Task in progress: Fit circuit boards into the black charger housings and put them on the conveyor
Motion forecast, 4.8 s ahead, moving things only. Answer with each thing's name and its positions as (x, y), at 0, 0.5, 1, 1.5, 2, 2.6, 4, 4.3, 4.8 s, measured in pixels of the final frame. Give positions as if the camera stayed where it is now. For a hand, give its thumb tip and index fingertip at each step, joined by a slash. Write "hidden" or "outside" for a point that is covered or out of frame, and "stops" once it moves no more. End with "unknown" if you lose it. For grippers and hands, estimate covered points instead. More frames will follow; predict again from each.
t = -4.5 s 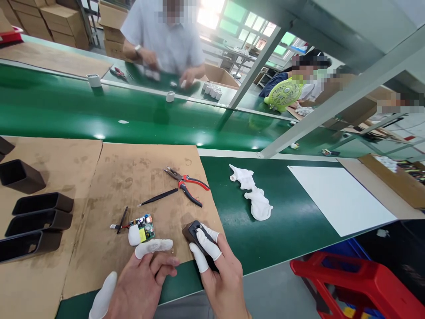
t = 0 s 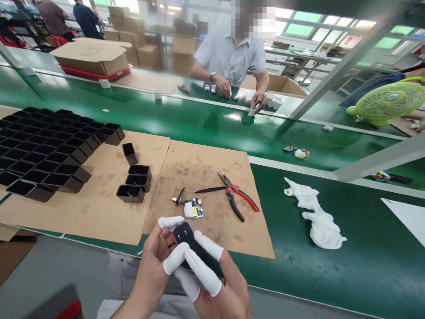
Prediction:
black charger housing: (186, 239) (235, 233) (197, 253) (191, 253) (176, 248) (175, 245) (207, 220) (212, 184) (211, 197)
circuit board with wired black plug cap: (183, 235) (236, 225) (207, 251) (196, 251) (189, 247) (191, 243) (225, 213) (225, 180) (223, 190)
left hand: (192, 243)/(183, 218) (192, 242)/(192, 232) (193, 252)/(201, 230) (201, 275)/(192, 233) (180, 252)/(175, 226) (179, 247)/(175, 225) (204, 224)/(207, 202) (203, 194)/(214, 180) (211, 205)/(209, 195)
right hand: (188, 266)/(182, 253) (239, 245)/(233, 227) (206, 247)/(206, 237) (198, 217)/(198, 227) (186, 260)/(188, 232) (186, 259)/(191, 245) (208, 228)/(225, 218) (215, 181)/(221, 175) (216, 183)/(215, 182)

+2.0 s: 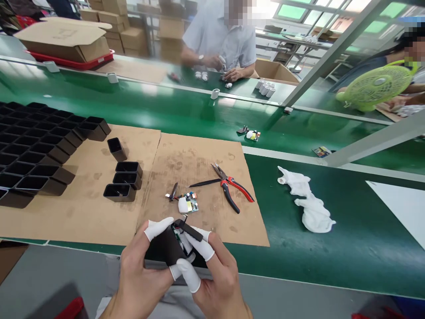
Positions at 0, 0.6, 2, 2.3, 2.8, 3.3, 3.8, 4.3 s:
black charger housing: (171, 245) (170, 244) (202, 215) (206, 177) (206, 190) (198, 185) (184, 165) (181, 159)
red-handled pliers: (227, 183) (227, 183) (227, 183) (227, 183) (227, 183) (227, 183) (236, 178) (251, 174)
circuit board with wired black plug cap: (185, 244) (187, 240) (221, 207) (221, 172) (218, 181) (208, 179) (191, 156) (193, 153)
left hand: (177, 248)/(170, 223) (175, 244)/(169, 222) (199, 219)/(202, 197) (198, 188)/(208, 173) (206, 198)/(204, 189) (210, 190)/(200, 185) (195, 165)/(185, 155) (184, 165)/(191, 148)
right hand: (181, 257)/(183, 230) (182, 256)/(186, 242) (203, 224)/(221, 212) (210, 174)/(215, 167) (211, 175)/(209, 175) (226, 165)/(218, 161) (238, 187)/(243, 191) (247, 183)/(248, 190)

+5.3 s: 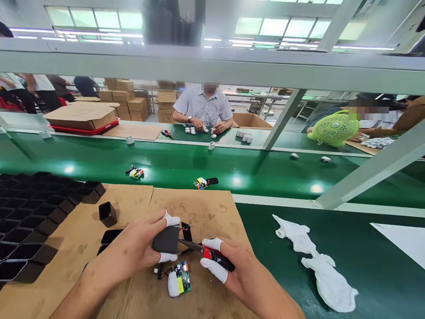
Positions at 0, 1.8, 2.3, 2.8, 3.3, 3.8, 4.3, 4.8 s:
black charger housing: (167, 239) (83, 183) (88, 180) (85, 182) (5, 208) hidden outside outside
red-handled pliers: (207, 253) (239, 275) stops
circuit board with wired black plug cap: (182, 235) (200, 231) stops
circuit board with wired black plug cap: (201, 183) (201, 183) (179, 169) (174, 166) (164, 142) (196, 122) (211, 142) (234, 192)
left hand: (167, 245)/(177, 232) (95, 180)/(72, 175) (99, 177)/(77, 175) (96, 179)/(76, 174) (29, 196)/outside unknown
right hand: (202, 260)/(200, 258) (202, 213)/(206, 217) (143, 175)/(147, 168) (152, 170)/(158, 165) (135, 158)/(142, 154) (154, 127)/(151, 140) (169, 188)/(183, 205) (204, 262)/(212, 221)

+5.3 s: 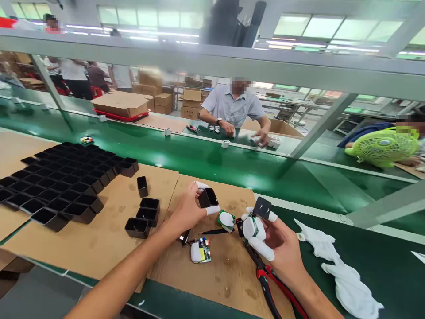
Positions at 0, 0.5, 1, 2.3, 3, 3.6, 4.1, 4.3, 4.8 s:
black charger housing: (208, 198) (222, 229) (226, 250) (230, 251) (227, 238) stops
circuit board with wired black plug cap: (254, 229) (247, 225) (246, 233) (237, 232) (230, 224) (230, 226) (230, 225) (229, 224) (234, 215)
left hand: (220, 208)/(209, 193) (229, 246)/(231, 217) (237, 267)/(242, 234) (230, 262)/(239, 235) (241, 259)/(230, 230) (234, 255)/(229, 229) (234, 253)/(228, 232) (232, 251)/(227, 229) (235, 254)/(226, 220)
right hand: (242, 238)/(248, 212) (241, 265)/(246, 221) (232, 273)/(246, 227) (222, 272)/(232, 221) (232, 257)/(229, 232) (233, 259)/(230, 239) (229, 263)/(237, 230) unknown

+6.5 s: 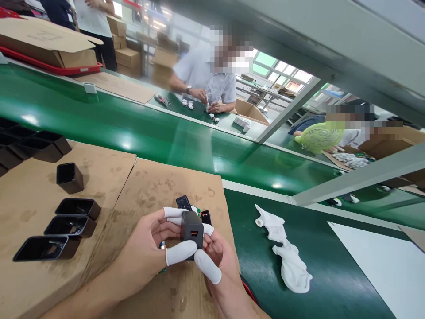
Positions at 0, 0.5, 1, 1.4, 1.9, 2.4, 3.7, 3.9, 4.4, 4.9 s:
black charger housing: (192, 233) (179, 218) (179, 220) (181, 222) (172, 211) (179, 221) (185, 236) (185, 237) (183, 234) (181, 231)
black tweezers: hidden hidden hidden hidden (222, 230) (231, 254) (233, 268) (233, 271) (223, 274) (219, 274)
circuit board with wired black plug cap: (184, 204) (172, 193) (173, 192) (175, 194) (163, 187) (166, 193) (167, 205) (167, 206) (167, 204) (166, 202)
left hand: (201, 247)/(192, 218) (188, 225)/(178, 202) (189, 231)/(178, 203) (190, 232)/(180, 206) (181, 215)/(168, 197) (186, 234)/(172, 206) (194, 247)/(178, 223) (191, 247)/(178, 226) (186, 241)/(177, 222) (185, 242)/(176, 218)
right hand: (190, 255)/(187, 227) (214, 224)/(210, 231) (200, 231)/(208, 243) (197, 251)/(186, 246) (221, 231)/(211, 220) (211, 247)/(214, 249) (209, 248)/(217, 262) (206, 246)/(202, 231) (200, 248)/(194, 244) (196, 248)/(191, 246)

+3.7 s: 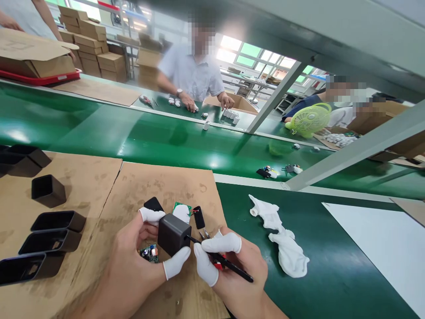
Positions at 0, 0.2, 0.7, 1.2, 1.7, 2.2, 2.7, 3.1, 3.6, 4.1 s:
black charger housing: (174, 235) (174, 235) (172, 233) (170, 230) (170, 230) (174, 229) (169, 229) (167, 223) (184, 239) (146, 203)
black tweezers: (222, 261) (223, 264) (215, 268) (211, 269) (210, 270) (218, 269) (200, 279) (166, 276) stops
circuit board with wired black plug cap: (153, 206) (154, 206) (153, 204) (152, 202) (153, 201) (160, 199) (163, 199) (153, 194) (180, 236) (149, 194)
left hand: (184, 245)/(166, 222) (181, 245)/(166, 226) (175, 240)/(164, 221) (175, 240)/(164, 217) (175, 240)/(163, 215) (179, 240)/(169, 213) (177, 237)/(168, 207) (173, 233)/(164, 206) (159, 273)/(146, 255) (151, 219)/(146, 198)
right hand: (198, 244)/(205, 257) (195, 242)/(189, 227) (189, 244)/(183, 242) (186, 245)/(181, 244) (184, 246)/(184, 250) (193, 244)/(188, 247) (207, 252)/(208, 274) (168, 258)/(178, 211) (178, 266)/(179, 216) (154, 211)/(149, 196)

